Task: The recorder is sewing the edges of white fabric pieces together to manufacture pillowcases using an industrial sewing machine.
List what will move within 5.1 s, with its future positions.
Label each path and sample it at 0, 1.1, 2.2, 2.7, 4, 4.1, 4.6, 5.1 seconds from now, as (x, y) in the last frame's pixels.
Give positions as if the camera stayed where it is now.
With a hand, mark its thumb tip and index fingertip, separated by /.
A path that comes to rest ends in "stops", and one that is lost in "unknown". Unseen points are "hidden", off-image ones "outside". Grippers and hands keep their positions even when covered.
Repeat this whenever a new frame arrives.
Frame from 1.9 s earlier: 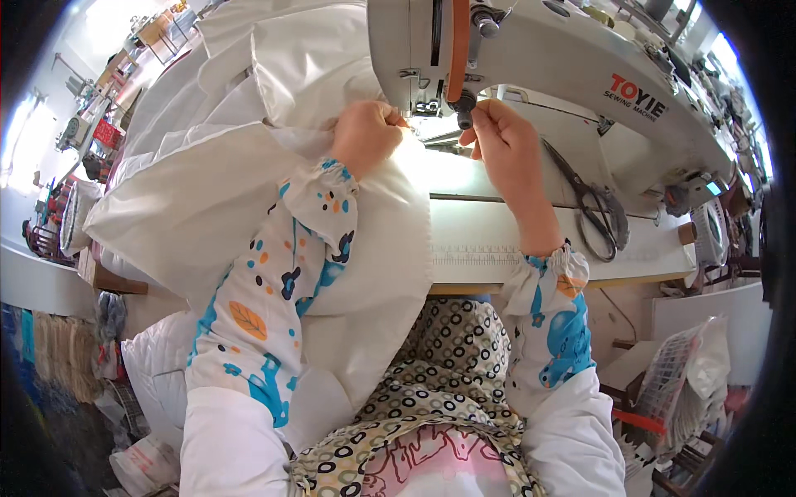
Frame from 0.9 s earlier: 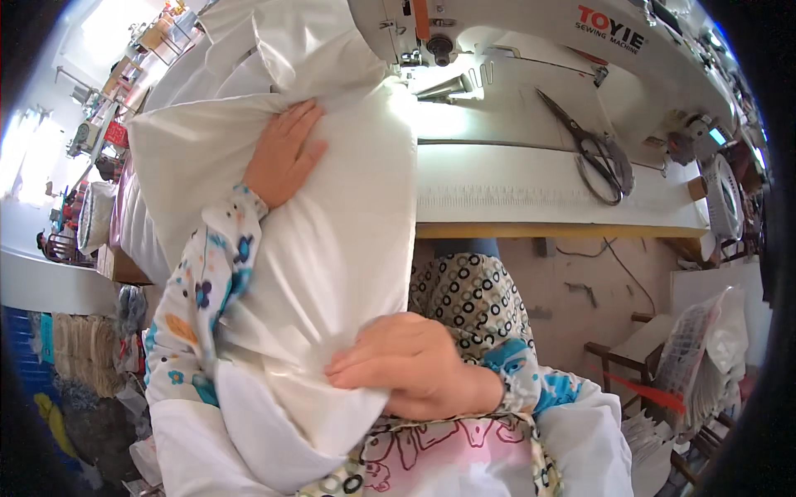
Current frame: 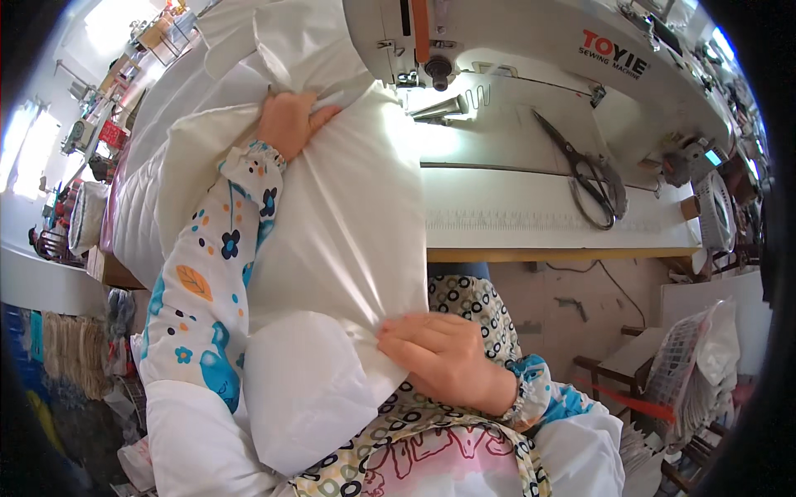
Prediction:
white satin pillowcase piece with quilted back: (326, 236) (317, 145) (254, 248) (269, 321) (302, 290) (299, 299) (295, 241) (297, 212)
left hand: (338, 108)/(314, 105) (331, 36)/(324, 33) (82, 327)/(101, 320) (132, 371)/(129, 378) (221, 369)/(224, 374) (262, 390)/(271, 385) (266, 365)/(250, 343) (279, 367)/(269, 355)
right hand: (407, 354)/(388, 341) (385, 212)/(376, 185) (361, 361)/(372, 324) (385, 409)/(388, 411) (381, 405)/(390, 410) (379, 420)/(391, 431) (392, 408)/(415, 406) (427, 149)/(414, 137)

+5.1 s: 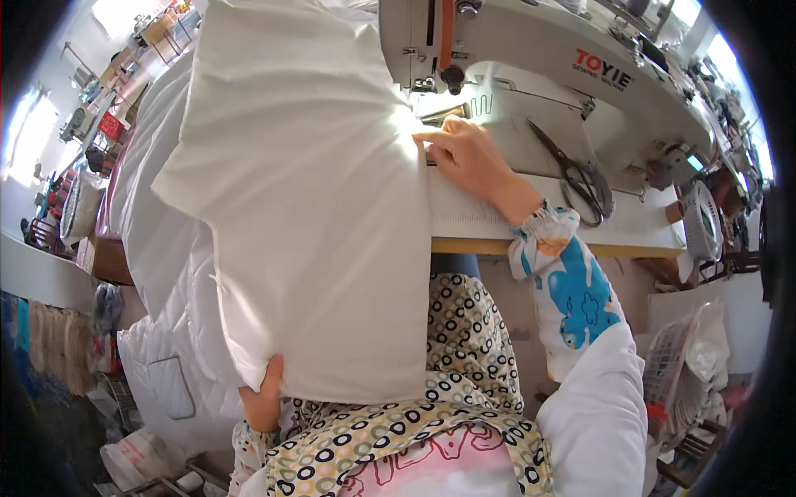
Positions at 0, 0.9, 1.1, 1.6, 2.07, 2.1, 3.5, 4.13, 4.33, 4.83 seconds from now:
white satin pillowcase piece with quilted back: (305, 205) (315, 132) (319, 116) (321, 91) (315, 70) (315, 69) (311, 71) (289, 103) stops
white satin pillowcase piece with quilted back: (177, 379) (177, 379) (177, 379) (177, 379) (177, 379) (177, 379) (177, 379) (177, 379) (177, 379) (202, 363)
left hand: (277, 360)/(266, 349) (266, 250)/(254, 229) (269, 221)/(257, 201) (285, 154)/(275, 143) (296, 111)/(288, 107) (297, 109)/(288, 105) (300, 96)/(289, 90) (297, 311)/(286, 291) (282, 364)/(260, 350) (249, 383)/(247, 383)
right hand: (430, 152)/(418, 140) (436, 158)/(414, 148) (433, 158)/(415, 149) (433, 160)/(415, 150) (431, 154)/(416, 141) (431, 154)/(417, 143) (465, 110)/(461, 115) (482, 140)/(474, 134) (472, 156)/(467, 149) (259, 369)/(268, 376)

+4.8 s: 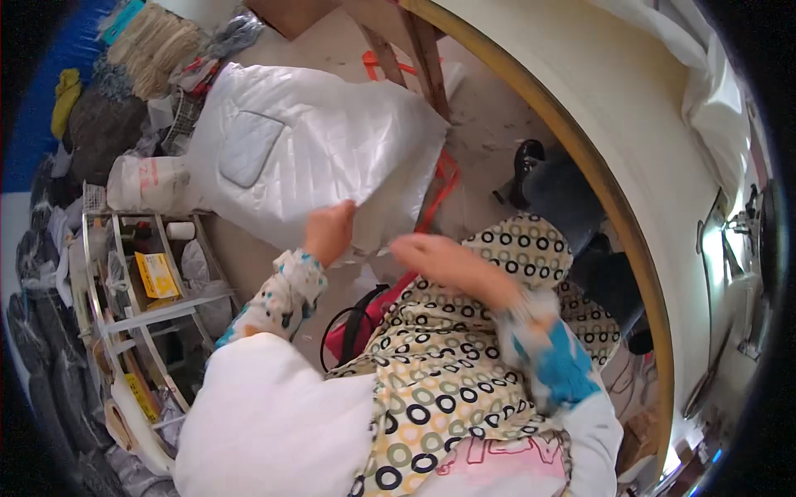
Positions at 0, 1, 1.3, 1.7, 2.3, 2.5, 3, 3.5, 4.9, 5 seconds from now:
white satin pillowcase piece with quilted back: (317, 155) (359, 137) (362, 129) (340, 143) (395, 111) (453, 147) (413, 200) (392, 208) (525, 91) (591, 187)
left hand: (353, 217)/(351, 215) (338, 161)/(326, 142) (354, 167)/(354, 149) (339, 171)/(347, 159) (343, 208)/(356, 172) (358, 269)/(382, 225) (451, 152)/(454, 137) (381, 135)/(374, 142) unknown
right hand: (410, 238)/(401, 244) (583, 226)/(629, 185) (591, 225)/(632, 183) (591, 220)/(636, 178) (475, 227)/(503, 183) (438, 160)/(455, 151) (447, 176)/(454, 171) (409, 151)/(409, 148) (656, 336)/(670, 282) (632, 360)/(638, 320)

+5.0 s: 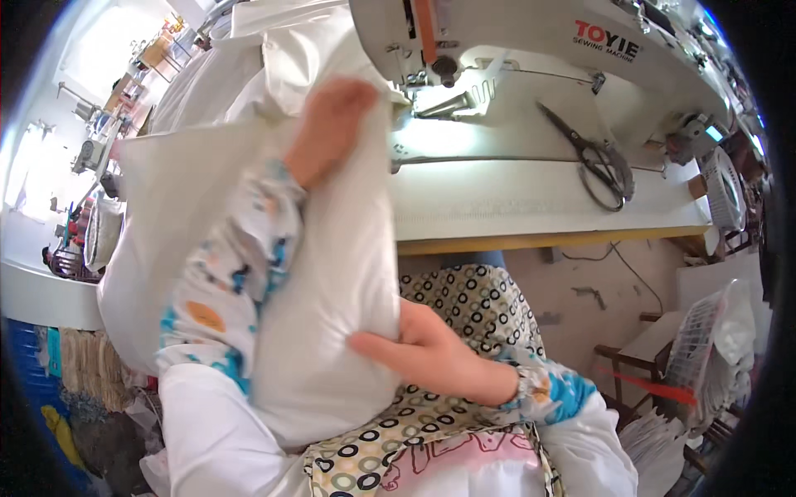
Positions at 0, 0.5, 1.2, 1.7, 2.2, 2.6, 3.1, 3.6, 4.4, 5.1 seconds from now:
white satin pillowcase piece with quilted back: (305, 255) (327, 264) (334, 261) (338, 252) (344, 257) (342, 254) (330, 255) (330, 229) (329, 212) (303, 228)
left hand: (357, 95)/(360, 84) (407, 114)/(406, 112) (403, 115)/(401, 118) (405, 108)/(397, 111) (404, 109)/(399, 112) (399, 108)/(399, 108) (342, 128)/(310, 119) (336, 101)/(308, 110) (334, 73)/(331, 55) (306, 380)/(313, 338)
right hand: (348, 333)/(336, 306) (425, 155)/(427, 135) (427, 155)/(428, 135) (467, 92)/(463, 98) (469, 77)/(464, 87) (437, 215)/(418, 176) (419, 326)/(400, 316) (421, 279)/(400, 267) (407, 180)/(399, 168) (368, 369)/(353, 335)

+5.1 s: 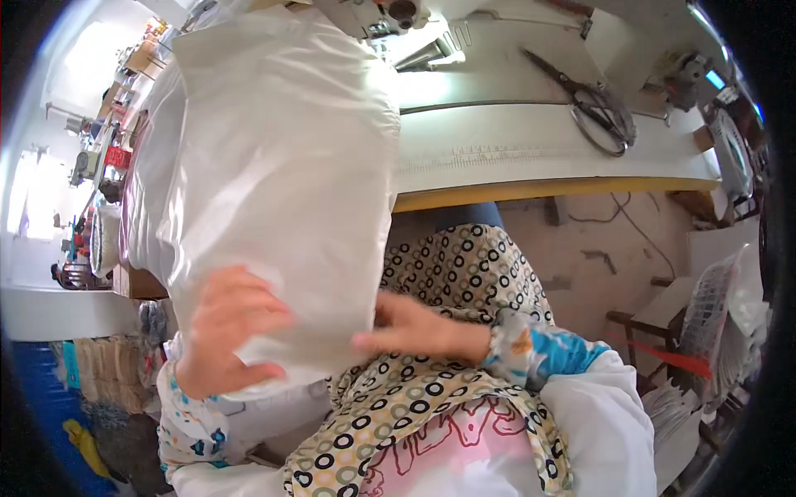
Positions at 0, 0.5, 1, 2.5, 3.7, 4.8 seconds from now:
white satin pillowcase piece with quilted back: (280, 199) (221, 444) outside (281, 283) (268, 142) (265, 68)
left hand: (288, 357)/(291, 310) (286, 419)/(290, 411) (322, 475)/(316, 486) (259, 376)/(247, 358) (234, 253)/(248, 258) (248, 118)/(242, 119)
right hand: (357, 342)/(343, 307) (331, 432)/(336, 412) (377, 488)/(354, 489) (429, 192)/(406, 162) (423, 183)/(398, 164) (412, 122)/(405, 120)

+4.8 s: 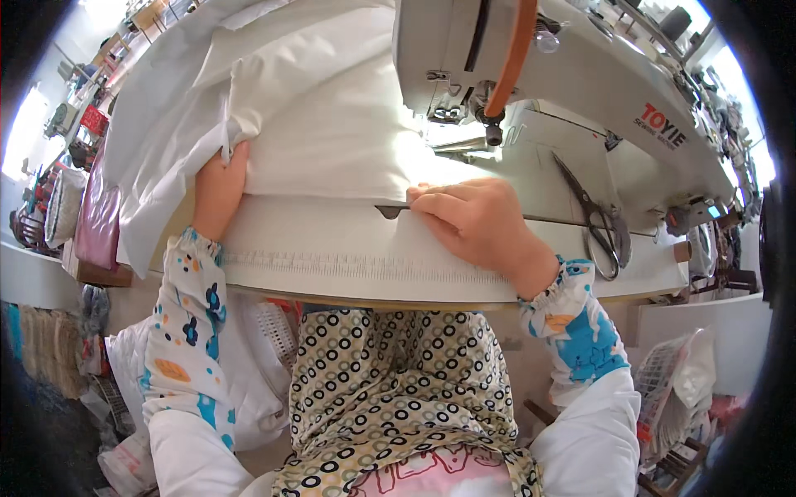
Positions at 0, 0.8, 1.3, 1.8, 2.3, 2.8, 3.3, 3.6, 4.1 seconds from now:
white satin pillowcase piece with quilted back: (292, 112) (295, 86) (295, 87) (280, 77) (303, 63) stops
left hand: (244, 145)/(236, 141) (258, 99)/(249, 98) (259, 96)/(250, 95) (246, 119)/(236, 117) (250, 353)/(251, 340) (276, 355)/(281, 348) (277, 361)/(282, 354) (276, 364)/(281, 357) (272, 377)/(276, 371)
right hand: (433, 212)/(427, 210) (495, 131)/(479, 123) (491, 136)/(479, 134) (479, 147)/(473, 150) (481, 136)/(470, 128) (484, 134)/(467, 131) (484, 134)/(468, 129) (484, 132)/(469, 130) (494, 134)/(479, 132)

